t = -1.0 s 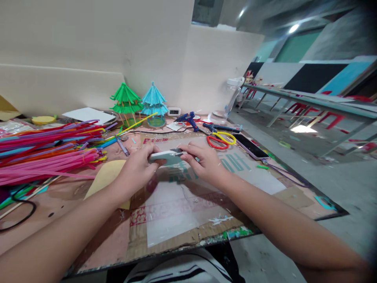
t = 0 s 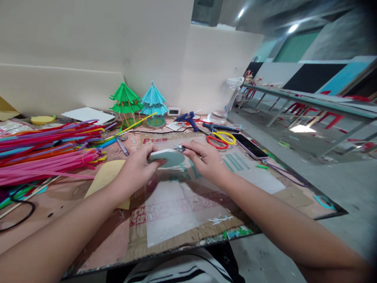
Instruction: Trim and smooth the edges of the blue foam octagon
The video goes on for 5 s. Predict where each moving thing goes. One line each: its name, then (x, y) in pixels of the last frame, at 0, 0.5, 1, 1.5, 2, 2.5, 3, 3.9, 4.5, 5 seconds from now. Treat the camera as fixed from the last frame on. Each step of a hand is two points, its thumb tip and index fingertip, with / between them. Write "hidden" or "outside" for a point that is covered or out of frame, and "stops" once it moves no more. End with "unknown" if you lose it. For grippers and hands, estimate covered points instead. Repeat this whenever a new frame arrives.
left hand: (163, 160)/(160, 160) (159, 161)/(160, 161) (162, 160)/(161, 159) (161, 163)/(162, 164) (167, 157)/(162, 152) (161, 159)/(159, 156) stops

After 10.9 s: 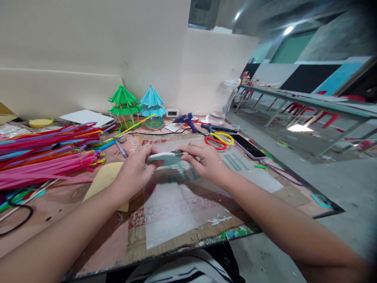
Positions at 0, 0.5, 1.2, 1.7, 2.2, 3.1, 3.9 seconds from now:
small pink-handled snips: (180, 153) (183, 146) (182, 149) stops
right hand: (181, 156)/(176, 151) (185, 149)/(181, 145) (184, 151)/(179, 148) stops

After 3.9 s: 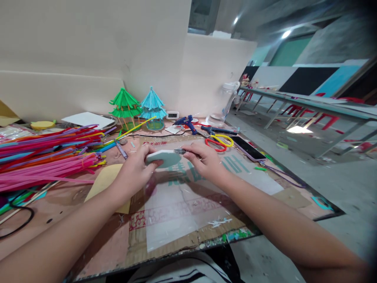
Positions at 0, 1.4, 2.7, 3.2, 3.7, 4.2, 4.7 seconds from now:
light blue foam octagon: (164, 159) (165, 160) (162, 157) (163, 158) (166, 159) (167, 167) (177, 158)
small pink-handled snips: (181, 152) (181, 154) (183, 149) (182, 152) (188, 156) (189, 160) (199, 153)
left hand: (158, 162)/(157, 158) (157, 164)/(158, 161) (160, 160)/(157, 157) (159, 161)/(157, 159) (165, 159)/(160, 154) (166, 147)/(163, 157) (170, 133)/(172, 137)
right hand: (184, 153)/(179, 150) (182, 156)/(177, 154) (185, 152)/(179, 149) (182, 155)/(178, 152) (177, 157)/(175, 157) (177, 163)/(177, 166) (188, 154)/(190, 158)

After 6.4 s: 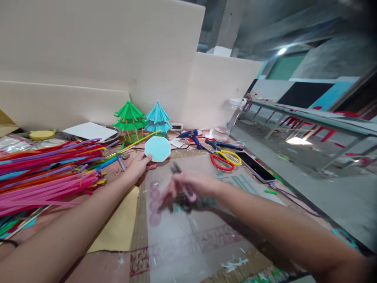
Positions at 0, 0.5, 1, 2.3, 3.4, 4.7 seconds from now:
light blue foam octagon: (157, 149) (157, 149) (157, 150) (160, 147) (173, 167) (188, 174)
small pink-handled snips: (184, 184) (219, 168) (188, 182) (240, 210) (199, 162) hidden
left hand: (153, 156)/(153, 156) (154, 156)/(154, 156) (153, 156)/(153, 156) (158, 155)/(155, 156) (165, 169)/(160, 178) unknown
right hand: (172, 173)/(175, 195) (216, 162)/(216, 179) (178, 171)/(184, 185) (227, 211)/(236, 235) (187, 167)/(195, 172) (198, 162)/(201, 151)

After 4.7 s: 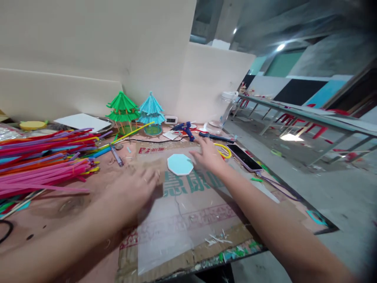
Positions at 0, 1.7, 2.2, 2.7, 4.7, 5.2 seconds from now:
light blue foam octagon: (180, 164) (183, 150) (211, 144) (212, 143) (209, 145) (207, 147)
yellow-tan paper sheet: hidden (172, 165) (204, 157) (205, 155) (200, 156) (198, 158)
right hand: (189, 152)/(193, 142) (187, 148)/(183, 148) (216, 140)/(212, 140) (218, 140)/(213, 140) (212, 142)/(209, 144) (211, 142)/(208, 144)

